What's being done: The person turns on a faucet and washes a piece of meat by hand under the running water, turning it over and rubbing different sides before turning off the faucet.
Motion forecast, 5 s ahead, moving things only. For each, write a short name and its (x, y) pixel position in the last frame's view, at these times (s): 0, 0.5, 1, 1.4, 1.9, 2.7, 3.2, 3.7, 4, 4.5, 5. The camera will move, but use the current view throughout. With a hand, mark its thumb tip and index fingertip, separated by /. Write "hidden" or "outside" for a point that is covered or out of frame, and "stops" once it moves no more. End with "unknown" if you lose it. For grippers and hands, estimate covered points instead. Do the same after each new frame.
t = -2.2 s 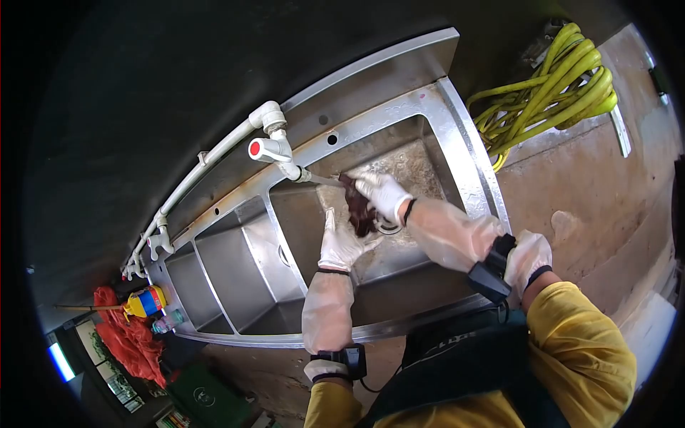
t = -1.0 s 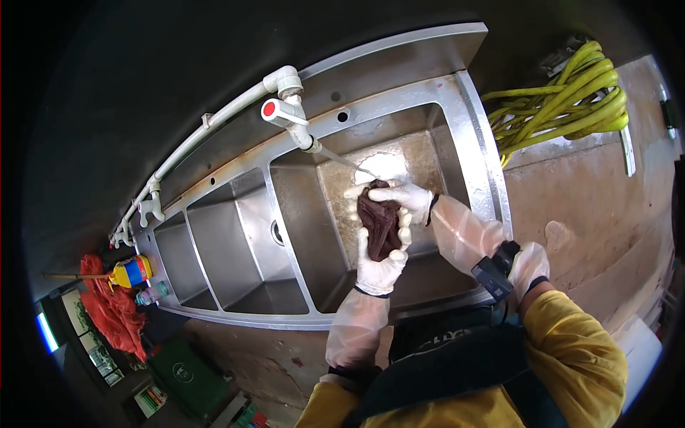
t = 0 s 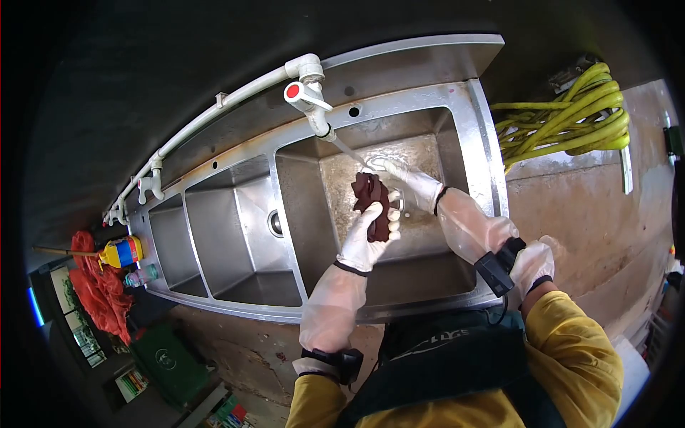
dark reddish-brown cloth-like piece: (371, 203) (385, 203) (375, 195) (362, 181) (362, 175) (374, 189) (348, 159) (356, 165) (343, 153) (357, 166) (333, 166)
left hand: (378, 204)/(395, 198) (412, 218)/(408, 220) (390, 209)/(371, 188) (347, 179)/(348, 177) (349, 168)/(348, 161) (357, 173)/(355, 164) (315, 160)/(313, 153) (306, 157)/(310, 151) (312, 154)/(315, 152) (312, 169)/(310, 167) (326, 165)/(328, 160)
right hand: (385, 166)/(375, 174) (376, 191)/(369, 188) (364, 183)/(369, 182) (364, 155)/(367, 156) (369, 171)/(361, 156) (376, 182)/(375, 167) (379, 164)/(377, 151) (366, 147)/(365, 146) (385, 146)/(385, 133) (382, 147)/(370, 132) (370, 160)/(354, 175)

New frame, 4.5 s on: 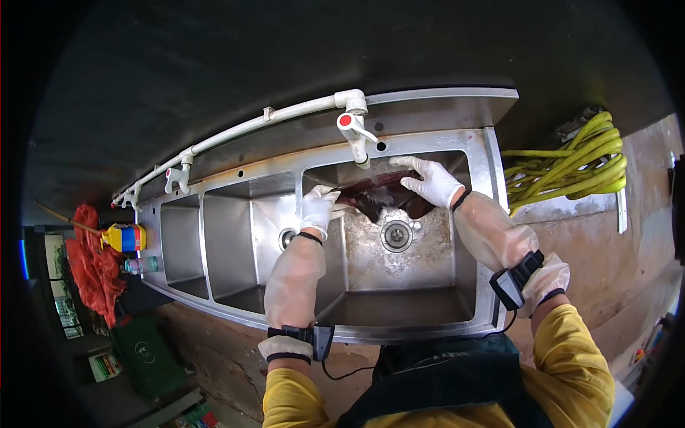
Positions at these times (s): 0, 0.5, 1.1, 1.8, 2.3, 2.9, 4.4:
dark reddish-brown cloth-like piece: (380, 195) (360, 192) (356, 212) (364, 214) (388, 196) (390, 201) (378, 186)
left hand: (337, 193)/(336, 190) (350, 190)/(353, 186) (338, 208)/(347, 197) (342, 202)/(348, 188) (361, 186)/(363, 188) (366, 206)/(363, 198) (376, 173)/(393, 171)
right hand: (406, 180)/(396, 166) (398, 189)/(382, 200) (571, 229)/(569, 198) (389, 198)/(389, 192) (399, 163)/(390, 167) (392, 162)/(383, 171) (387, 181)/(389, 175)

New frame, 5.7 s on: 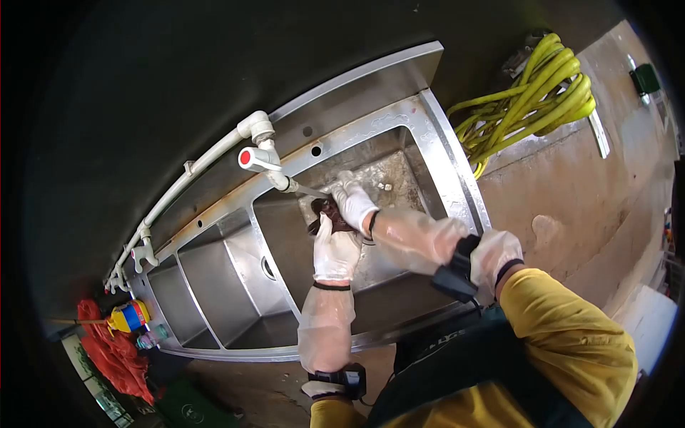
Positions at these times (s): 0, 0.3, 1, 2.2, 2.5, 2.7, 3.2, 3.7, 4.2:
dark reddish-brown cloth-like piece: (332, 215) (341, 223) (340, 228) (332, 212) (330, 211) (350, 198) (332, 230) (324, 235) (342, 222)
left hand: (321, 215)/(332, 200) (324, 217)/(335, 206) (320, 239)/(338, 236) (326, 211)/(332, 203) (328, 211)/(338, 201) (326, 215)/(338, 204) (307, 228)/(335, 221) (307, 221)/(317, 208) (327, 225)/(344, 222)
right hand: (331, 197)/(330, 193) (328, 206)/(328, 209) (331, 177)/(327, 176) (335, 199)/(333, 190) (331, 206)/(329, 197) (333, 214)/(334, 204) (337, 182)/(335, 186) (321, 243)/(318, 215) (330, 219)/(327, 222)

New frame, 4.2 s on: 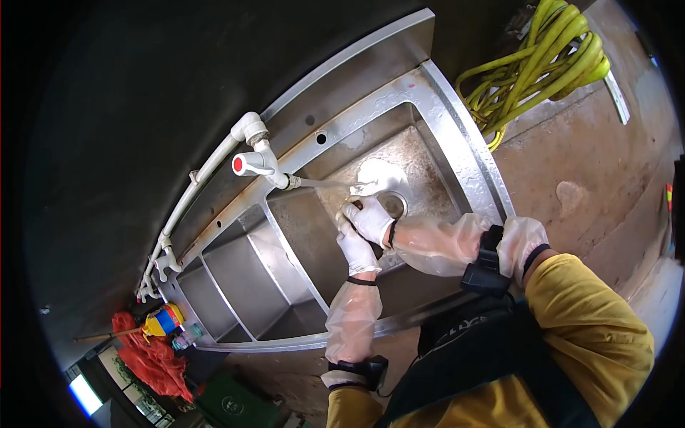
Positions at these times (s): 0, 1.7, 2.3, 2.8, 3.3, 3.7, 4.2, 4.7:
dark reddish-brown cloth-like piece: (354, 209) hidden (335, 204) (344, 206) (369, 208) (374, 219) (377, 200) (393, 237)
left hand: (339, 214)/(357, 208) (369, 210)/(363, 202) (324, 212)/(333, 192) (328, 196)/(343, 190) (367, 199)/(380, 194) (388, 222)/(398, 221) (394, 219)/(372, 211) (384, 245)/(414, 225)
right hand: (342, 207)/(340, 210) (335, 206)/(339, 194) (353, 170)/(352, 173) (343, 222)/(346, 217) (348, 194)/(347, 197) (354, 218)/(345, 216) (365, 204)/(368, 198) (361, 213)/(346, 223)

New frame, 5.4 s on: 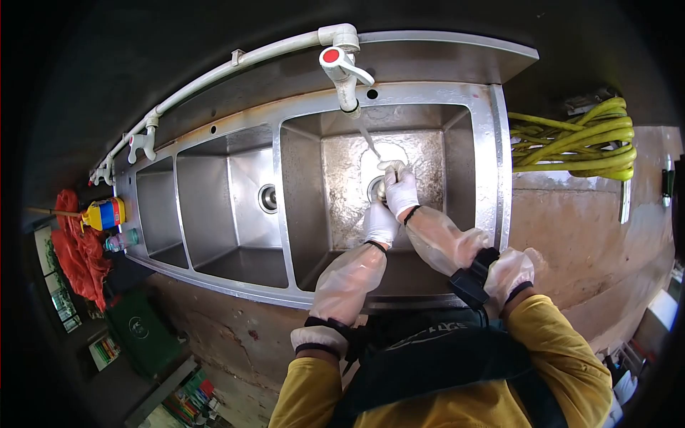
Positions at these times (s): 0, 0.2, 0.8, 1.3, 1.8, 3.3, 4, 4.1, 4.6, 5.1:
dark reddish-brown cloth-like piece: (386, 189) (388, 191) (378, 178) (363, 163) (374, 150) (368, 144) (378, 134) (375, 134) (372, 130) (386, 134)
left hand: (396, 204)/(379, 192) (397, 208)/(377, 194) (365, 179)/(367, 170) (348, 155)/(347, 142) (361, 153)/(354, 131) (337, 127)/(336, 123) (344, 121)/(355, 117) (339, 120)/(355, 119) (348, 133)/(356, 129) (396, 156)/(396, 141)
right hand: (387, 169)/(381, 168) (390, 169)/(386, 168) (388, 176)/(383, 157) (377, 151)/(373, 142) (385, 142)/(380, 134) (392, 127)/(381, 114) (373, 135)/(366, 111) (367, 145)/(361, 113) (368, 141)/(364, 130) (387, 109)/(377, 105)

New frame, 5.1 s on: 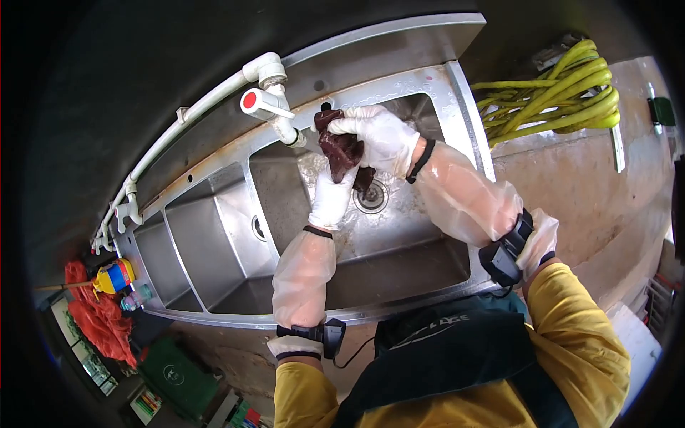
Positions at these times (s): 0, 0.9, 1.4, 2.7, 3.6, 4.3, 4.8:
dark reddish-brown cloth-like piece: (341, 149) (348, 130) (342, 168) (345, 174) (331, 161) (329, 168) (328, 162)
left hand: (360, 166)/(356, 151) (342, 181)/(339, 177) (308, 185)/(324, 186) (328, 176)/(326, 165) (310, 169)/(307, 155) (287, 154)/(292, 147) (290, 153)/(299, 147)
right hand: (331, 126)/(321, 125) (347, 95)/(337, 90) (349, 134)/(341, 129) (351, 167)/(342, 149) (348, 140)/(340, 136) stops

